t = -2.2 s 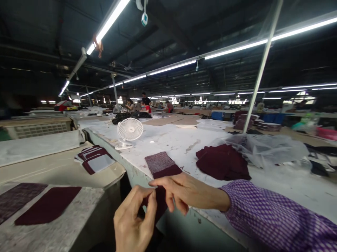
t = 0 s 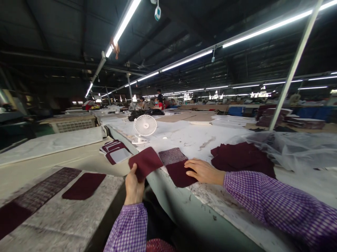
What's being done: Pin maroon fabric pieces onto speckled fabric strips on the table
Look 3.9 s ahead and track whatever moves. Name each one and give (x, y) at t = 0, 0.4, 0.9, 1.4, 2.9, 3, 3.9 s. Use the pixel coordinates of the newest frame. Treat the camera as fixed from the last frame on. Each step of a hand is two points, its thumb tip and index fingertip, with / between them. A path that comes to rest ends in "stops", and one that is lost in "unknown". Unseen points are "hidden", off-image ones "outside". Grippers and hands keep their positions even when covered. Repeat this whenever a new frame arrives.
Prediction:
maroon fabric piece: (146, 162) (168, 161) (196, 187) (194, 183) stops
left hand: (139, 164)/(139, 162) (172, 167)/(174, 165) (181, 163)/(182, 160) (184, 159)/(185, 166) (186, 168)/(192, 169) (186, 168)/(192, 169) (179, 170)/(182, 170)
right hand: (187, 172)/(184, 169) (190, 153)/(186, 162) (194, 171)/(186, 160) (195, 171)/(188, 162) (195, 165)/(196, 168) (195, 166)/(197, 169) (195, 168)/(189, 170)

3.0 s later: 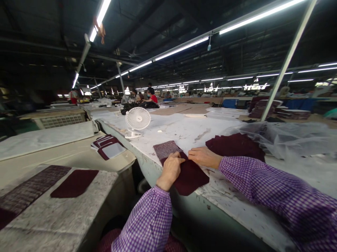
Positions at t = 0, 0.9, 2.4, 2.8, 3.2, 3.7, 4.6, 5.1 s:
maroon fabric piece: (190, 176) (188, 176) (186, 177) (184, 176) (188, 160) hidden hidden hidden
maroon fabric piece: hidden hidden hidden hidden hidden (185, 164) (180, 162) (128, 153)
left hand: (181, 161)/(187, 161) (174, 163)/(177, 163) (161, 164)/(165, 166) (161, 163)/(166, 162) (163, 164)/(170, 163) (185, 172)/(182, 170) (173, 164)/(173, 169) (128, 154)/(126, 153)
right hand: (190, 158)/(192, 161) (190, 160)/(185, 163) (185, 161)/(168, 164) (181, 161)/(168, 162) (194, 148)/(195, 148) unknown

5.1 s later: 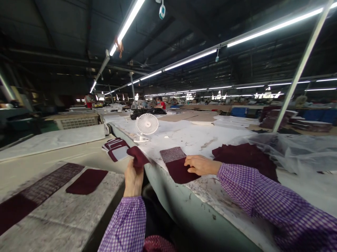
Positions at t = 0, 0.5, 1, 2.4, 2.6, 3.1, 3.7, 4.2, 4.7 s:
maroon fabric piece: (138, 156) (181, 168) (187, 175) (192, 178) (192, 178) (191, 178) stops
left hand: (137, 157)/(136, 156) (184, 177)/(188, 180) (176, 154)/(176, 155) (184, 164)/(189, 165) (183, 164)/(188, 166) (178, 165)/(182, 165) (172, 167)/(175, 169) (167, 167)/(171, 167) (164, 167)/(169, 168)
right hand: (189, 171)/(184, 168) (185, 158)/(184, 163) (191, 165)/(182, 156) (193, 162)/(193, 164) (196, 163)/(195, 165) (194, 166)/(188, 167) (191, 167)/(179, 166) (189, 168)/(176, 166) (189, 166)/(172, 167)

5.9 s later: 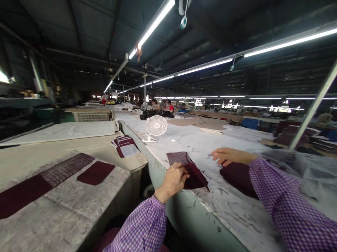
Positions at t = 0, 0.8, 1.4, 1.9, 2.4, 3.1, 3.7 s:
maroon fabric piece: (194, 176) (225, 144) hidden hidden hidden hidden hidden
maroon fabric piece: hidden (194, 177) (188, 170) (168, 159) (182, 163) (196, 187) (198, 185)
left hand: (186, 176)/(187, 177) (197, 188)/(193, 181) (180, 169)/(182, 175) (157, 159)/(158, 160) (177, 169)/(179, 171) (190, 169)/(192, 168) (190, 170)/(195, 170)
right hand: (214, 157)/(211, 157) (228, 141)/(227, 140) (212, 149)/(209, 152) (193, 172)/(190, 171) (192, 155)/(190, 168) (198, 172)/(192, 166) (203, 168)/(198, 168)

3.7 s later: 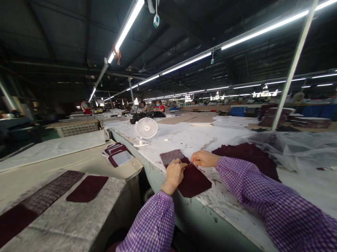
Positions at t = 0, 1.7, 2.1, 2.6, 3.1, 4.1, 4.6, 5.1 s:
maroon fabric piece: (193, 181) (193, 180) (191, 181) (190, 182) (190, 182) (210, 147) hidden hidden
left hand: (184, 167)/(188, 166) (182, 168)/(187, 168) (174, 171)/(178, 172) (171, 171)/(172, 173) (167, 172)/(171, 174) (172, 178)/(173, 175) (167, 170)/(168, 172) (165, 173)/(167, 175)

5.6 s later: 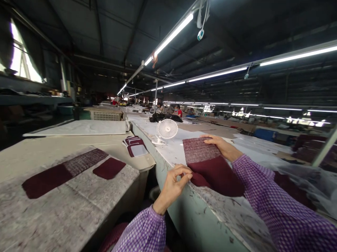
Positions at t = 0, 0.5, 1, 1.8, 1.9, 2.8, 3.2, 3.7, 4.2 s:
maroon fabric piece: (199, 179) (208, 203) (212, 197) (218, 201) (218, 192) (216, 198) (215, 201) (202, 161) (220, 203)
speckled and maroon fabric stack: (211, 163) (206, 187) (209, 182) (226, 184) stops
left hand: (191, 175)/(192, 179) (210, 215)/(206, 194) (218, 211)/(212, 202) (215, 197)/(211, 200) (209, 192)/(208, 196) unknown
right hand: (202, 145)/(198, 140) (201, 171)/(199, 164) (205, 165)/(202, 160) (225, 172)/(221, 171) (224, 184)/(219, 184) (214, 191)/(211, 191) (219, 184)/(212, 183) (220, 174)/(216, 197) (222, 189)/(214, 180)

